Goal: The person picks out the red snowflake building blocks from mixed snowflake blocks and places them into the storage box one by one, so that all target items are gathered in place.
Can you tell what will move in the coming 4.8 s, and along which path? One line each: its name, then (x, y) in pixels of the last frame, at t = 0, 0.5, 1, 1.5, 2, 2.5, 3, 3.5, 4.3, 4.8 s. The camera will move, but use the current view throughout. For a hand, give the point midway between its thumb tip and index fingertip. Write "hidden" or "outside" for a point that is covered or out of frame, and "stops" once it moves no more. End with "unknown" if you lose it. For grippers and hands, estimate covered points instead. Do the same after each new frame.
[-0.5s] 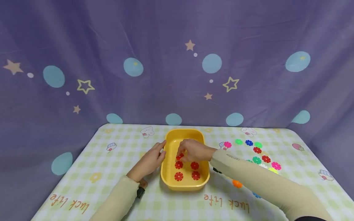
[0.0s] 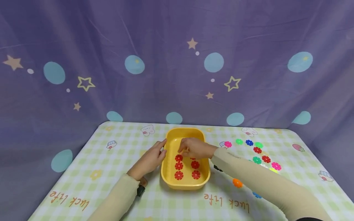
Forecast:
red snowflake block: (266, 159) (266, 159) (267, 159) (267, 159) (267, 159) (265, 159) (266, 161) (237, 148) (182, 152) (180, 149)
right hand: (177, 153) (247, 153) (261, 160) (261, 162) (258, 160) (257, 161) (259, 163) (230, 151) (175, 151) (175, 145)

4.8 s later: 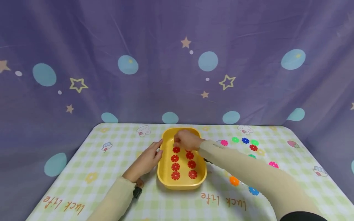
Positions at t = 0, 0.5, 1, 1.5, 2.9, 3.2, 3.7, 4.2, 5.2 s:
red snowflake block: (253, 147) (252, 146) (250, 146) (250, 145) (238, 142) (237, 142) (232, 139) (188, 139) (175, 141)
right hand: (171, 145) (238, 144) (246, 148) (246, 148) (232, 144) (231, 144) (226, 141) (182, 143) (170, 144)

